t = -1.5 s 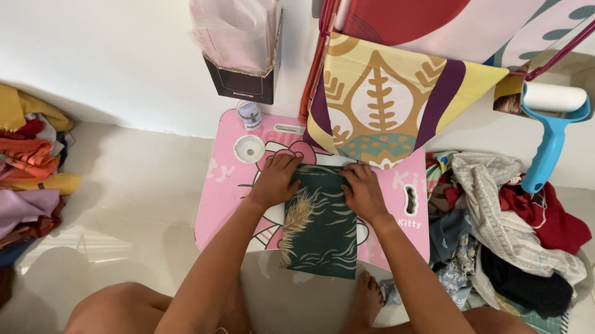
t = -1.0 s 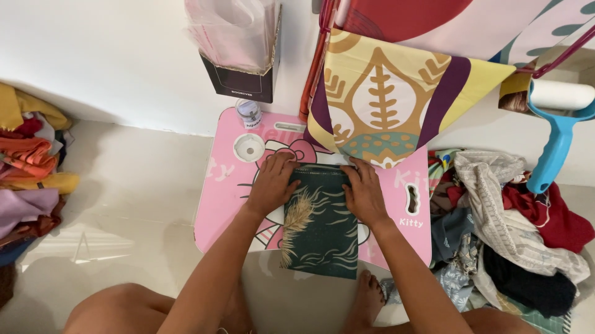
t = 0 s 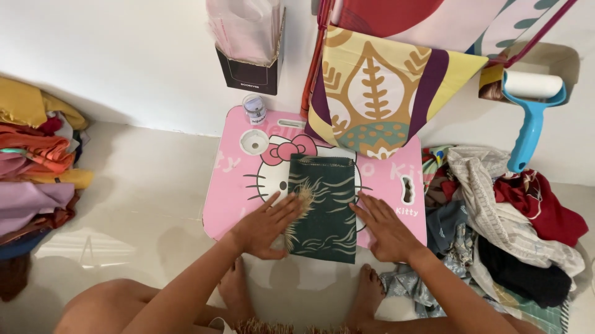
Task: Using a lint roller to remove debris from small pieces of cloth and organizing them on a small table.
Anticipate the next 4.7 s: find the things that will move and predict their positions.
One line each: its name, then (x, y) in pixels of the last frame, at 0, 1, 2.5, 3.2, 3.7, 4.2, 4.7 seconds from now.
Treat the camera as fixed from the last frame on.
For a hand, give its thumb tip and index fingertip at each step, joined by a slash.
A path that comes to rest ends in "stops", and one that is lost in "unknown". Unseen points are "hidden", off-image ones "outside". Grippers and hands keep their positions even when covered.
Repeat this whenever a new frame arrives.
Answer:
dark green leaf-patterned cloth: (323, 209) (325, 213) (327, 196) stops
left hand: (286, 252)/(303, 207) (286, 232)/(300, 210) (298, 188)/(291, 188) (303, 188)/(295, 180) (298, 184)/(292, 172) (297, 182)/(296, 166) (322, 193)/(311, 169)
right hand: (375, 240)/(352, 205) (365, 240)/(337, 221) (353, 194)/(357, 200) (353, 195)/(360, 193) (352, 195)/(358, 192) (352, 197)/(367, 185) (331, 200)/(342, 176)

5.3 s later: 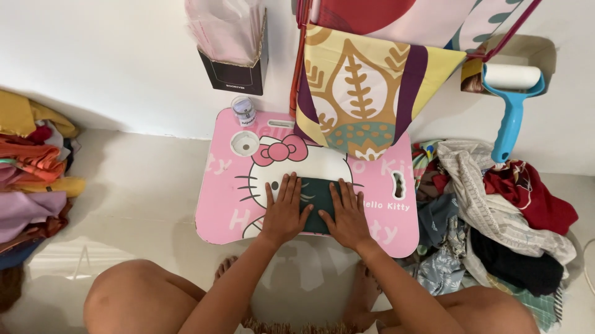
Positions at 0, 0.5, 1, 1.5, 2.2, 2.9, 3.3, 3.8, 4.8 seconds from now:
white hijabku label: hidden hidden hidden hidden hidden (317, 161) (310, 185) (312, 189) (312, 192)
left hand: (313, 205)/(300, 179) (308, 211)/(293, 184) (243, 123)/(242, 115) (244, 115)/(245, 110) (237, 101)/(237, 100) (312, 172)/(311, 173) (310, 228)/(308, 214) (295, 226)/(302, 211) (296, 227)/(300, 209)
right hand: (320, 210)/(331, 185) (345, 209)/(361, 180) (362, 240)/(359, 216) (349, 235)/(346, 209) (346, 237)/(344, 211) (318, 169)/(318, 170) (322, 186)/(319, 180) (324, 188)/(319, 184) (308, 238)/(309, 193)

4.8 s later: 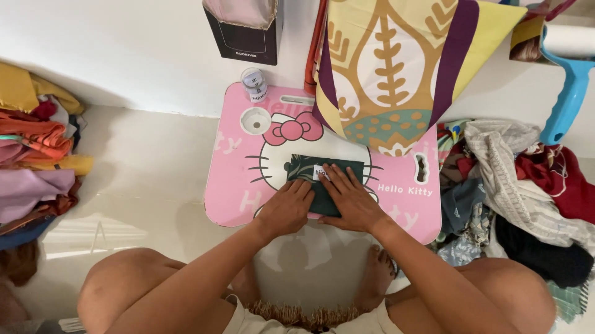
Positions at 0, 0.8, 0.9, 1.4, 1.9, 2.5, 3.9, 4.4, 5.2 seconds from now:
dark green leaf-patterned cloth: (323, 188) (321, 189) (321, 189) (323, 192) (325, 196) (325, 183) (316, 201) (307, 203) (327, 221)
white hijabku label: (324, 173) (325, 175) (325, 177) (325, 180) (325, 186) hidden hidden hidden hidden
left hand: (305, 209)/(311, 191) (300, 206)/(309, 191) (300, 208)/(308, 193) (297, 212)/(307, 194) (297, 216)/(300, 201) (299, 184)/(291, 175) (293, 195)/(276, 175) (305, 232)/(315, 227) (322, 237)/(326, 235)
right hand: (319, 221)/(320, 174) (335, 213)/(322, 182) (337, 215)/(321, 184) (344, 217)/(330, 188) (357, 220)/(344, 198) (357, 191)/(358, 187) (338, 221)/(321, 201) (325, 231)/(315, 205) (336, 230)/(324, 183)

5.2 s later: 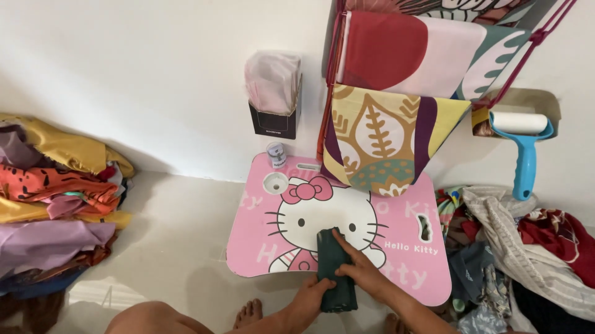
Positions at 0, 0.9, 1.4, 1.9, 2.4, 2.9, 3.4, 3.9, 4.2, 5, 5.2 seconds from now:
dark green leaf-patterned cloth: (335, 269) (355, 237) (379, 222) (383, 226) (385, 228) (376, 232) (356, 245) (361, 234) (373, 227) (386, 222) (391, 218)
clear plastic bag: hidden hidden hidden hidden (293, 64) (309, 129) (335, 221) (336, 231) (345, 222) (349, 238) (326, 204)
left hand: (330, 283)/(334, 283) (350, 248)/(355, 249) (317, 129)/(307, 110) (285, 79)/(280, 85) (283, 23)/(283, 17) (319, 183)/(320, 167) (345, 258)/(350, 248) (340, 269)/(344, 261) (342, 279)/(344, 264) (337, 249)/(332, 257) (321, 216)/(318, 225)
right hand: (341, 273)/(332, 231) (352, 239)/(358, 201) (380, 225)/(392, 179) (384, 229)/(393, 182) (385, 235)/(388, 182) (369, 225)/(363, 209) (355, 241)/(346, 229) (364, 215)/(353, 212) (382, 205)/(370, 208) (404, 194)/(389, 201) (407, 190)/(389, 189)

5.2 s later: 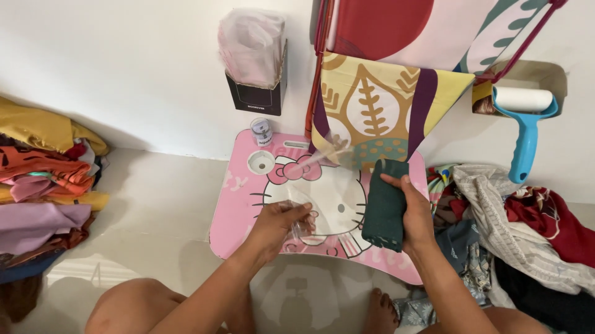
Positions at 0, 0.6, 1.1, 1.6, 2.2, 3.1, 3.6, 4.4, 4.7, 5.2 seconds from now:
dark green leaf-patterned cloth: (385, 205) (355, 233) (341, 240) (335, 244) (337, 245) (333, 251) (335, 253) (320, 236) (313, 219) (319, 216)
clear plastic bag: (316, 190) (291, 199) (286, 196) (300, 200) (301, 190) (306, 196) (312, 198) (287, 193) (290, 189) (308, 202)
left hand: (310, 204)/(308, 213) (271, 186)/(279, 193) (271, 185)/(281, 194) (288, 192)/(296, 198) (301, 202)/(300, 194) (300, 201)/(303, 203) (315, 215)/(322, 209) (296, 197)/(302, 198) (296, 196)/(301, 195) (300, 209)/(316, 207)
right hand: (403, 175)/(383, 174) (351, 233)/(337, 222) (339, 247)/(321, 235) (332, 250)/(315, 236) (334, 244)/(319, 234) (330, 246)/(315, 237) (332, 248)/(317, 242) (334, 258)/(334, 217) (337, 246)/(334, 212) (342, 243)/(339, 213)

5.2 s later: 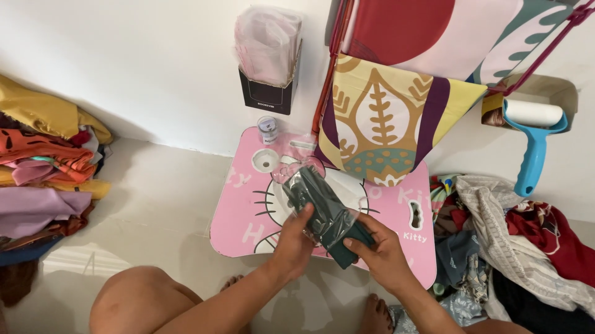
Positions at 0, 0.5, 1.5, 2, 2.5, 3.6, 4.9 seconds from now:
dark green leaf-patterned cloth: (326, 216) (320, 220) (319, 225) (317, 218) (316, 209) (309, 212) (299, 213)
clear plastic bag: (316, 202) (318, 207) (321, 223) (322, 220) (323, 216) (315, 215) (303, 217)
left hand: (309, 208)/(323, 207) (311, 204)/(321, 204) (296, 195)/(312, 199) (307, 201)/(320, 208) (312, 197)/(328, 204) (284, 193)/(304, 191) (277, 199)/(293, 198)
right hand: (348, 244)/(346, 215) (342, 249)/(341, 217) (340, 248)/(339, 221) (334, 250)/(337, 217) (333, 243)/(340, 217) (332, 246)/(336, 216) (343, 238)/(358, 203)

